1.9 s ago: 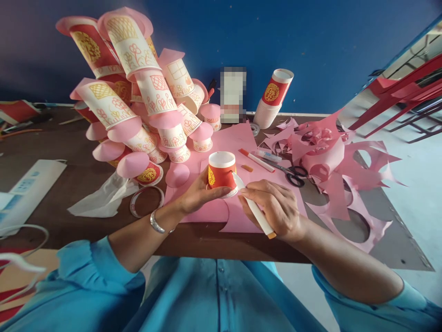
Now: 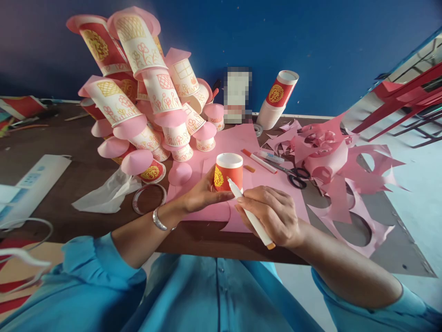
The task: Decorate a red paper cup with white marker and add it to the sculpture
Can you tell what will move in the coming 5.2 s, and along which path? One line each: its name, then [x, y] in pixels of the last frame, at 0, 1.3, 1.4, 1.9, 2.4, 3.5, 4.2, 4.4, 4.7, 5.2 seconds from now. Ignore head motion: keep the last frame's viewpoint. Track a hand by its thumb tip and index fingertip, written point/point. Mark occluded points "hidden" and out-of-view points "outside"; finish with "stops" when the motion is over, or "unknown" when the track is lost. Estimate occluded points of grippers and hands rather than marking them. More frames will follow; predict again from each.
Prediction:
white marker with orange end: [252, 217] [253, 214] [252, 213] [251, 217] [253, 216] [261, 213] [256, 217] [251, 215] [248, 215] [254, 211]
left hand: [239, 194]/[240, 174] [241, 194]/[235, 171] [242, 194]/[237, 171] [240, 193]/[234, 177] [239, 191]/[233, 178] [231, 191]/[231, 181] [236, 188]/[230, 171] [238, 190]/[233, 169] [240, 190]/[233, 171] [236, 188]/[230, 179]
right hand: [242, 206]/[238, 207] [243, 206]/[237, 200] [243, 205]/[237, 200] [238, 203]/[237, 207] [241, 203]/[239, 206] [249, 198]/[244, 197] [244, 204]/[241, 205] [242, 206]/[238, 204] [241, 207]/[235, 205] [245, 202]/[240, 198]

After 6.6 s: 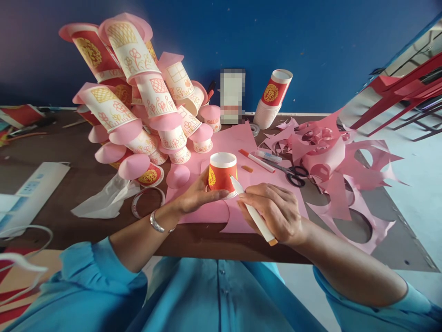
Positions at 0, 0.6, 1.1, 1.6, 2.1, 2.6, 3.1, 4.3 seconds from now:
white marker with orange end: [255, 215] [253, 214] [252, 216] [261, 216] [265, 198] [252, 178] [249, 183] [255, 176]
left hand: [230, 192]/[228, 183] [231, 193]/[228, 183] [230, 191]/[227, 181] [227, 189]/[228, 177] [227, 185]/[226, 164] [220, 184]/[230, 170] [224, 184]/[230, 166] unknown
right hand: [242, 201]/[240, 201] [245, 203]/[239, 201] [242, 206]/[237, 204] [246, 205]/[244, 209] [248, 198]/[241, 193] [234, 190]/[234, 176] [237, 187]/[237, 188] [240, 184]/[237, 174]

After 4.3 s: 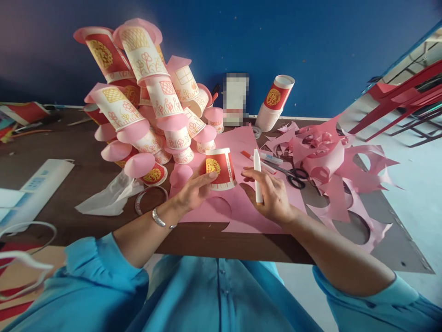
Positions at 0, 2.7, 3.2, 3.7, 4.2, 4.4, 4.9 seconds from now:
red paper cup with gold emblem: hidden [224, 174] [231, 169] stops
white marker with orange end: [258, 176] [254, 168] [260, 164] stops
right hand: [243, 184]/[241, 175] [233, 193]/[241, 163] [238, 192]/[250, 158] [234, 189]/[247, 157] stops

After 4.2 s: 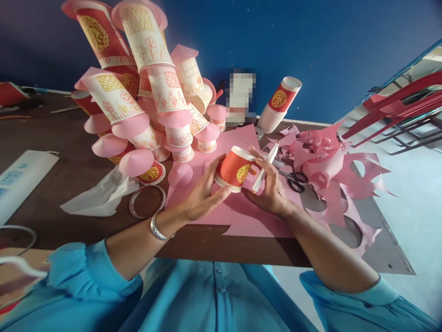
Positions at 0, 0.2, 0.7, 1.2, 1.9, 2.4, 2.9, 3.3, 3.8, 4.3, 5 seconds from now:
white marker with orange end: [266, 167] [264, 169] [265, 169] [265, 167] [278, 213] [266, 215] [266, 215] [266, 213] [264, 214] stops
left hand: [235, 189]/[231, 155] [240, 196]/[226, 153] [240, 196]/[230, 157] [240, 195]/[231, 166] [242, 195]/[228, 164] [246, 198]/[234, 168] stops
right hand: [239, 187]/[254, 160] [237, 188]/[257, 160] [239, 190]/[258, 161] [240, 190]/[257, 159] [254, 203]/[257, 200] [249, 203]/[249, 205] [250, 200]/[250, 203] [250, 200]/[251, 203] [248, 200]/[248, 202] stops

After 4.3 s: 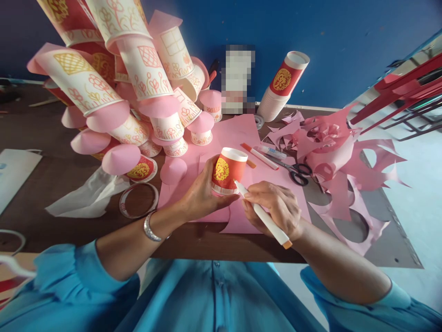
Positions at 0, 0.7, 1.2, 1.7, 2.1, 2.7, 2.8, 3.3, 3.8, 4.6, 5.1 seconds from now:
white marker with orange end: [262, 215] [261, 213] [262, 212] [261, 215] [263, 217] [262, 215] [261, 215] [259, 216] [259, 215] [272, 217] [263, 220]

